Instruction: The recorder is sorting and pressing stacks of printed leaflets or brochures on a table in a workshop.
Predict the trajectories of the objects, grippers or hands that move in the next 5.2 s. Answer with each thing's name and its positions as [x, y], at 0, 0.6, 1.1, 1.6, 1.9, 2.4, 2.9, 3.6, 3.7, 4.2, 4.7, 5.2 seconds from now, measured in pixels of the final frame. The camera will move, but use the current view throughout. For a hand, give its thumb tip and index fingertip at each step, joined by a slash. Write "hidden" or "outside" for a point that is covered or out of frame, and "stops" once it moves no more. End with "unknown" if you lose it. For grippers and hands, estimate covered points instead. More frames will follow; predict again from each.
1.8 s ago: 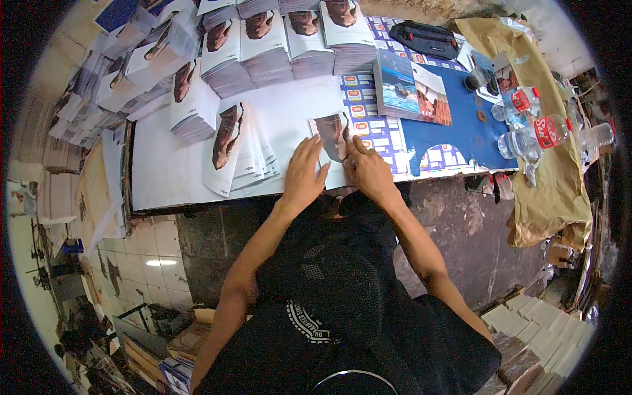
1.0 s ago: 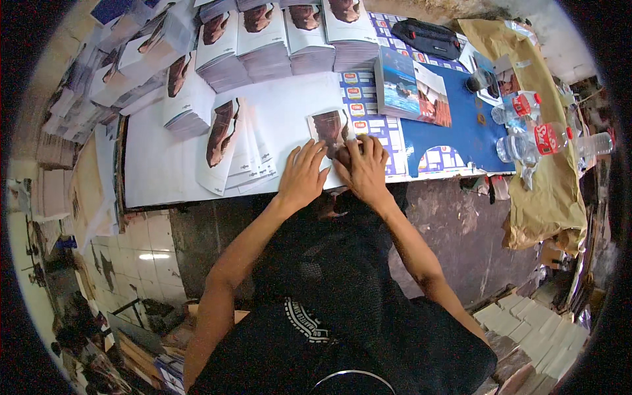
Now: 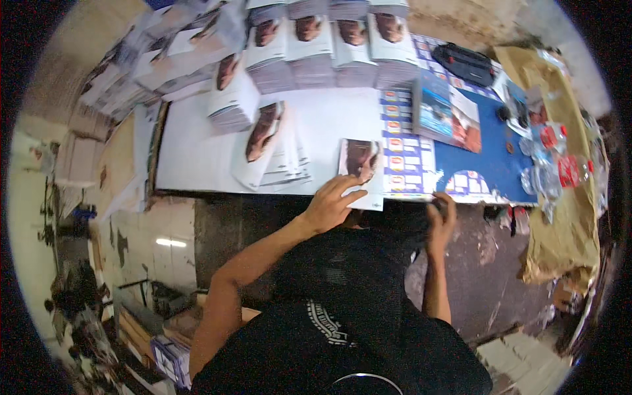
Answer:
dark cylindrical pressing tool: [437, 206] [329, 170] [318, 164] [300, 215] [292, 201] [297, 148] [418, 148] [416, 249] [408, 248] [373, 177] [371, 175] [367, 172]
loose pile of folded brochures: [275, 151] [280, 149] [277, 147] [278, 146] [275, 132] [279, 121] [278, 132] stops
printed photo brochure: [360, 174] [266, 142] [267, 143] [269, 133] [269, 122] [274, 113] [270, 116] stops
printed photo brochure: [449, 114] [449, 114] [449, 114] [449, 114] [449, 114] [449, 114] [451, 115] [361, 186] [363, 189] [357, 160] stops
left hand: [348, 202]/[363, 185] [255, 155]/[236, 150] [283, 173]/[250, 157] [287, 181]/[268, 148] [281, 164]/[263, 132] [281, 159]/[263, 129] [304, 175]/[308, 154] [331, 183]/[322, 157] [333, 185]/[324, 162] [335, 161]/[331, 154] [339, 163]/[332, 155] [342, 163]/[336, 152]
right hand: [427, 204]/[433, 193] [312, 183]/[325, 155] [298, 171]/[304, 170] [301, 224]/[301, 200] [295, 211]/[302, 192] [287, 160]/[295, 130] [410, 163]/[417, 144] [417, 222]/[414, 220] [404, 221]/[401, 216] [373, 165]/[374, 148] stops

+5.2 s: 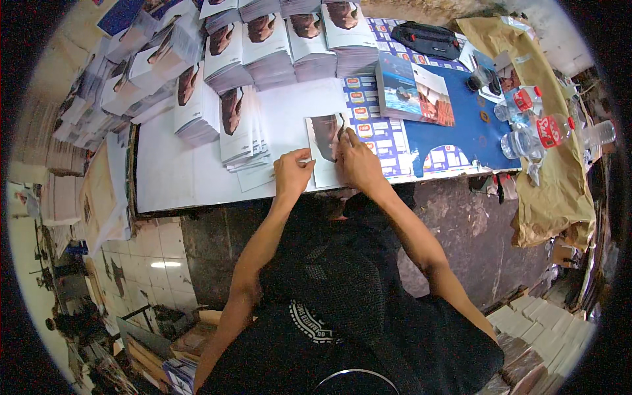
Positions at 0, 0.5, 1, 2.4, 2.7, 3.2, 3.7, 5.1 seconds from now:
dark cylindrical pressing tool: [342, 163] [356, 151] [354, 159] [348, 180] [379, 163] [331, 113] [391, 149] [391, 216]
printed photo brochure: [329, 151] [332, 148] [331, 147] [330, 148] [332, 148] [328, 159] [230, 124] [235, 125]
printed photo brochure: [417, 90] [417, 90] [417, 90] [417, 90] [417, 90] [417, 90] [417, 90] [344, 170]
left hand: [315, 158]/[307, 148] [321, 164]/[321, 145] [321, 164]/[321, 146] [321, 163]/[320, 151] [356, 195]/[357, 173] [340, 195]/[341, 186] [246, 152]/[245, 147] [311, 172]/[302, 156]
right hand: [344, 154]/[345, 133] [355, 136]/[358, 118] [345, 163]/[359, 139] [342, 180]/[344, 159] [367, 169]/[377, 152] [323, 121]/[332, 101] [374, 152]/[387, 139] [378, 178]/[370, 170]

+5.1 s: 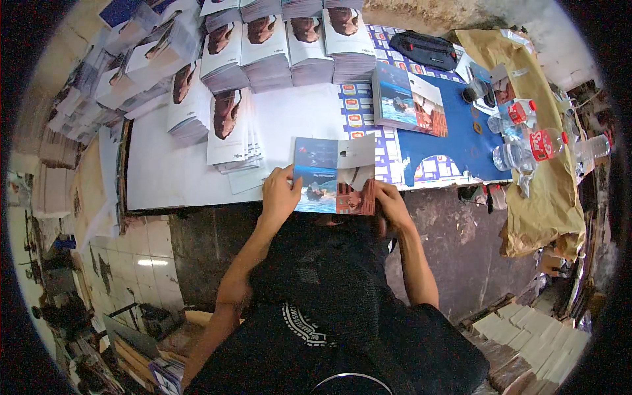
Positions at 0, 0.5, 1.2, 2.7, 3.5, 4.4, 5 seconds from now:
dark cylindrical pressing tool: [380, 223] [335, 161] [330, 159] [374, 154] [327, 141] [428, 196] [390, 163]
printed photo brochure: [335, 176] [325, 160] [322, 155] [325, 154] [325, 157] [165, 86] [228, 120]
left hand: [302, 177]/[294, 160] [303, 159]/[300, 155] [302, 151]/[299, 147] [309, 155]/[307, 146] [308, 156]/[307, 147] [195, 148]/[198, 122] [302, 208]/[303, 194]
right hand: [369, 185]/[361, 178] [332, 156]/[340, 137] [330, 152]/[333, 134] [359, 151]/[373, 135] [322, 145]/[329, 124] [429, 189]/[424, 181] [381, 172]/[389, 153]

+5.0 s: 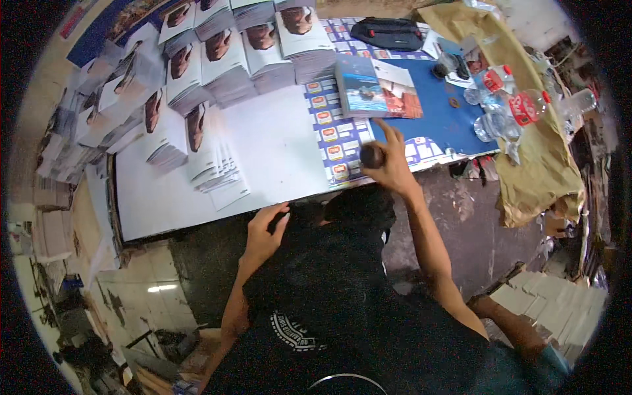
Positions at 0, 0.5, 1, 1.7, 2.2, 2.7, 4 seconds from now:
dark cylindrical pressing tool: [371, 156] [326, 208] [418, 145] [408, 146] [408, 146] [408, 146] [302, 152]
printed photo brochure: [381, 88] [331, 145] [301, 164] [317, 166] [299, 156] [296, 158] [299, 146]
left hand: [287, 213]/[287, 200] [296, 164]/[296, 153] [276, 178]/[255, 160] [285, 178]/[275, 159] [279, 166]/[272, 158] [280, 167]/[275, 159] [286, 171]/[287, 157]
right hand: [363, 166]/[368, 146] [326, 217]/[311, 181] [405, 132]/[417, 130] [373, 160]/[351, 161] [304, 162]/[305, 138] unknown

